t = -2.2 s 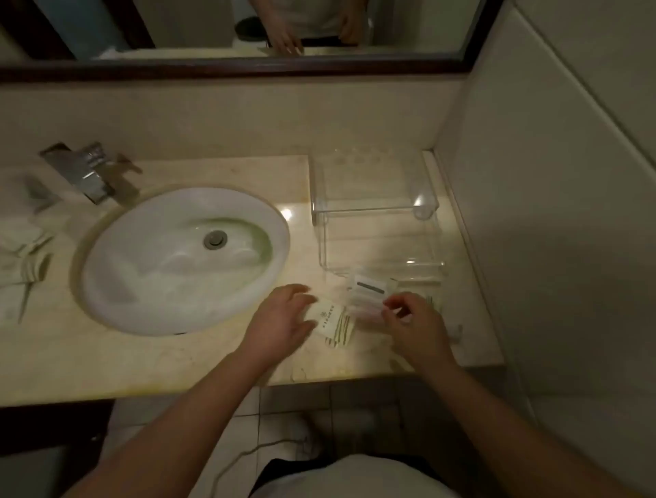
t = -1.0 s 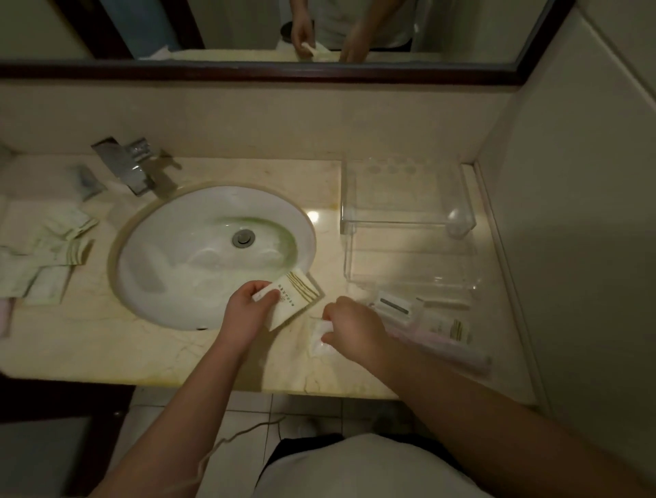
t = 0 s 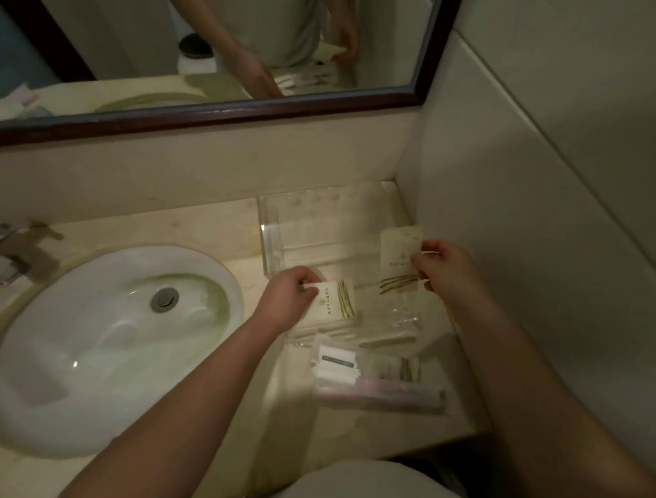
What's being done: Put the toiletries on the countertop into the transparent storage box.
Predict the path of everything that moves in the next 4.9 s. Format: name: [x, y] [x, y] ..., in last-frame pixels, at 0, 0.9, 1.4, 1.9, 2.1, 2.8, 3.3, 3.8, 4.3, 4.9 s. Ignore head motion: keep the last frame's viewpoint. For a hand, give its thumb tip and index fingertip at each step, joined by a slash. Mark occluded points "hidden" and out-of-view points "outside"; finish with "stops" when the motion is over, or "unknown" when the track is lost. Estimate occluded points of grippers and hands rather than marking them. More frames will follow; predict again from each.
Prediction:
square cream sachet: [327, 302] [308, 298] [323, 301] stops
square cream sachet: [400, 259] [359, 300] [366, 300] stops
small white packet with dark label: [337, 362] [337, 362] [341, 362] [338, 350] [323, 325] [315, 313] stops
pink toothbrush packet: [379, 393] [379, 393] [379, 393] [366, 390] [367, 394] [392, 288] [347, 259] [360, 301] [341, 301] [342, 313]
left hand: [314, 290]/[319, 287] [338, 322]/[340, 309] [339, 380]/[348, 333] [335, 362]/[328, 346] [327, 331]/[319, 319] [310, 301]/[313, 286] [304, 320]/[304, 312] [333, 326]/[329, 291] [299, 313]/[306, 305] [302, 316]/[299, 309]
right hand: [412, 253]/[411, 246] [361, 295]/[357, 277] [371, 321]/[372, 315] [368, 399]/[373, 375] [370, 395]/[371, 389] [397, 297]/[394, 298] [349, 267]/[352, 273] [369, 296]/[365, 293] [384, 283]/[391, 281] [386, 307]/[383, 298]

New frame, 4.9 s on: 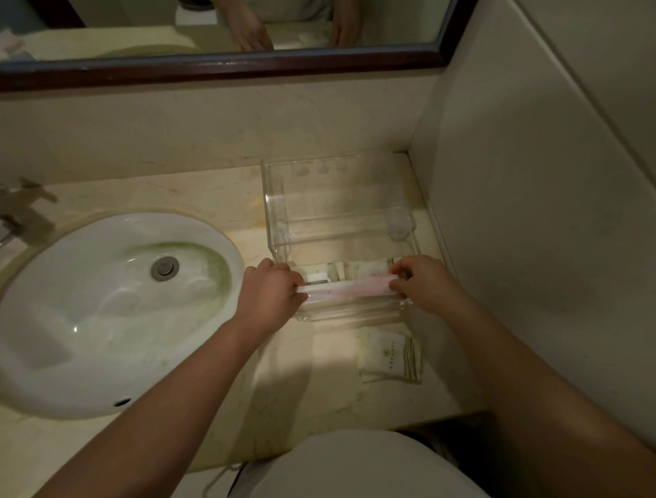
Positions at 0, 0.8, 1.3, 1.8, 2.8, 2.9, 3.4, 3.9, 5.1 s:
square cream sachet: [381, 378] [381, 378] [362, 330] [345, 284] [318, 259] [318, 253] [319, 246] stops
square cream sachet: [391, 353] [391, 353] [381, 348] [379, 270] [391, 259] [389, 257] [369, 251] [365, 247] [359, 242]
left hand: [306, 290]/[303, 283] [314, 296]/[311, 277] [329, 298]/[322, 269] [335, 286]/[331, 290] [300, 264]/[297, 253] [302, 262]/[294, 248] [340, 273]/[341, 256] [353, 298]/[337, 280] [339, 285]/[328, 253]
right hand: [393, 284]/[390, 275] [386, 300]/[397, 297] [381, 363]/[380, 328] [365, 275]/[370, 258] [407, 251]/[404, 252] [402, 248]/[399, 250] [384, 261]/[389, 246] [367, 274]/[369, 249] [359, 271]/[356, 249]

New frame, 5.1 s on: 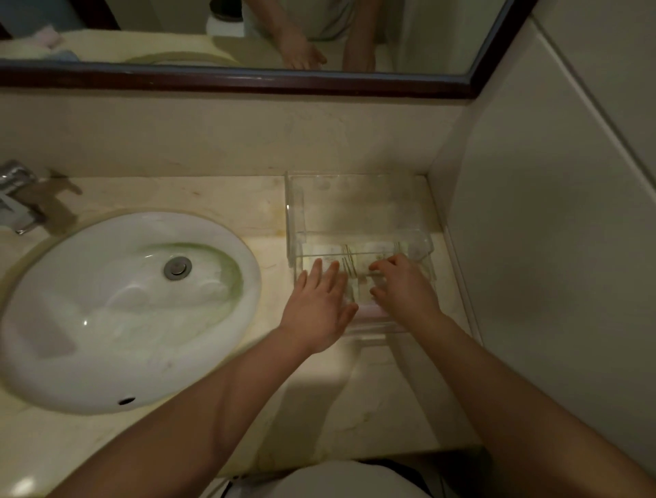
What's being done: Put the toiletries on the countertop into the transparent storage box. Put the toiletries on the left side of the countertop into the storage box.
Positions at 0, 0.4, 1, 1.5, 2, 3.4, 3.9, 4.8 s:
pink toothbrush packet: hidden outside outside outside outside outside [211, 398] [372, 282]
long cream packet: hidden hidden outside outside outside [93, 322] [320, 383] [461, 281]
left hand: [355, 302]/[344, 269] [231, 327]/[224, 297] outside outside outside outside [238, 408]/[248, 398] [344, 276]/[336, 294]
right hand: [374, 289]/[372, 267] [261, 302]/[254, 278] outside outside outside [57, 368]/[60, 358] [302, 430]/[300, 420] [449, 296]/[442, 304]

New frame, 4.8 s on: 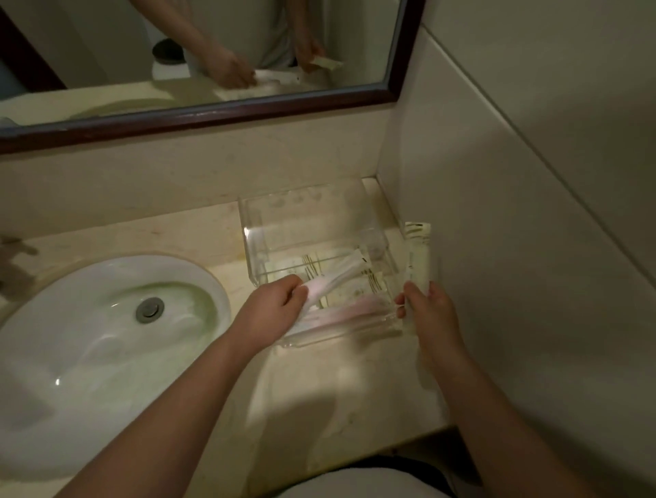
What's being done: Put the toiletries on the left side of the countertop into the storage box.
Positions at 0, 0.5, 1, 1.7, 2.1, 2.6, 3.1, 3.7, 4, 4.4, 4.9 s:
pink toothbrush packet: [323, 285] [320, 282] [343, 293] [323, 302] stops
long cream packet: [417, 269] [375, 275] [398, 265] [334, 272] [335, 280] [336, 270] [325, 273] [334, 269] [328, 275] [320, 267] [316, 264]
left hand: [303, 286]/[298, 304] [302, 291]/[302, 292] [324, 292]/[331, 289] [292, 268]/[291, 265] [301, 295]/[300, 280] [297, 282]/[294, 271] [295, 265]/[302, 272] [300, 294]/[300, 298] [290, 293]/[294, 299] [285, 283]/[287, 283] [284, 282]/[281, 275]
right hand: [406, 286]/[401, 294] [378, 302]/[387, 288] [393, 295]/[400, 289] [362, 280]/[357, 277] [362, 277]/[355, 266] [364, 264]/[368, 250] [326, 261]/[320, 265] [365, 257]/[364, 258] [363, 270]/[372, 267] [359, 265]/[356, 263] [345, 266]/[346, 260]

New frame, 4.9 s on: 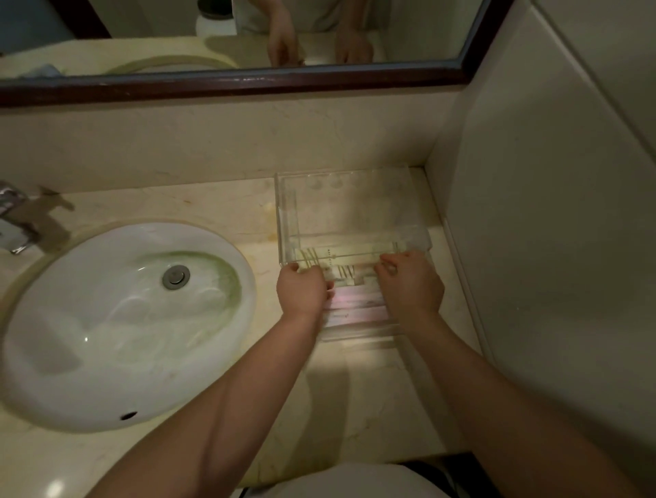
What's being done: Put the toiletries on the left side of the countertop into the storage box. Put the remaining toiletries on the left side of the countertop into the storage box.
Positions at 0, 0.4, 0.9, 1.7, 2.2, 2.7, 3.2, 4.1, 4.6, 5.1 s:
long cream packet: hidden hidden outside outside outside outside outside [12, 441] [254, 336] [340, 305]
long cream packet: hidden hidden hidden outside outside outside outside [186, 366] [328, 316] [425, 317]
left hand: [314, 273]/[311, 264] [322, 290]/[323, 272] [38, 393]/[49, 388] outside outside outside outside [119, 387]/[144, 380] [265, 328]/[283, 333] [315, 315]/[312, 308]
right hand: [380, 264]/[382, 257] [355, 290]/[358, 279] [126, 348]/[127, 325] outside outside outside outside [214, 331]/[213, 331] [366, 288]/[365, 285] [443, 288]/[437, 289]

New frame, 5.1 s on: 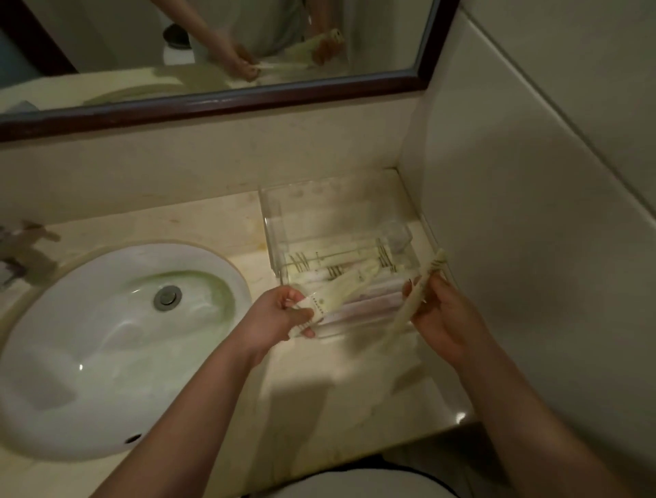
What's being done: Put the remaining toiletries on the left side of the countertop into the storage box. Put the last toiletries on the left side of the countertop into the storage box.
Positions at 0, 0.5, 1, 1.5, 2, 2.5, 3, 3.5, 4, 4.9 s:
long cream packet: [334, 295] [339, 263] [338, 265] [332, 254] [336, 246] [336, 246] [336, 246] [336, 246] hidden hidden
long cream packet: [413, 301] [396, 295] [399, 301] [387, 304] [383, 297] [362, 283] [351, 261] [347, 258] [325, 264] hidden
left hand: [311, 313]/[308, 306] [318, 281]/[313, 280] [319, 281]/[311, 277] [316, 265]/[308, 267] [319, 270]/[319, 270] [320, 283]/[320, 277] [319, 270]/[317, 271] [307, 275]/[308, 264] [280, 283]/[284, 280] outside
right hand: [426, 273]/[421, 274] [392, 287]/[385, 270] [390, 302]/[375, 280] [377, 299]/[373, 291] [396, 305]/[374, 299] [376, 290]/[360, 288] [379, 266]/[378, 263] [369, 265]/[366, 249] [340, 265]/[361, 243] outside

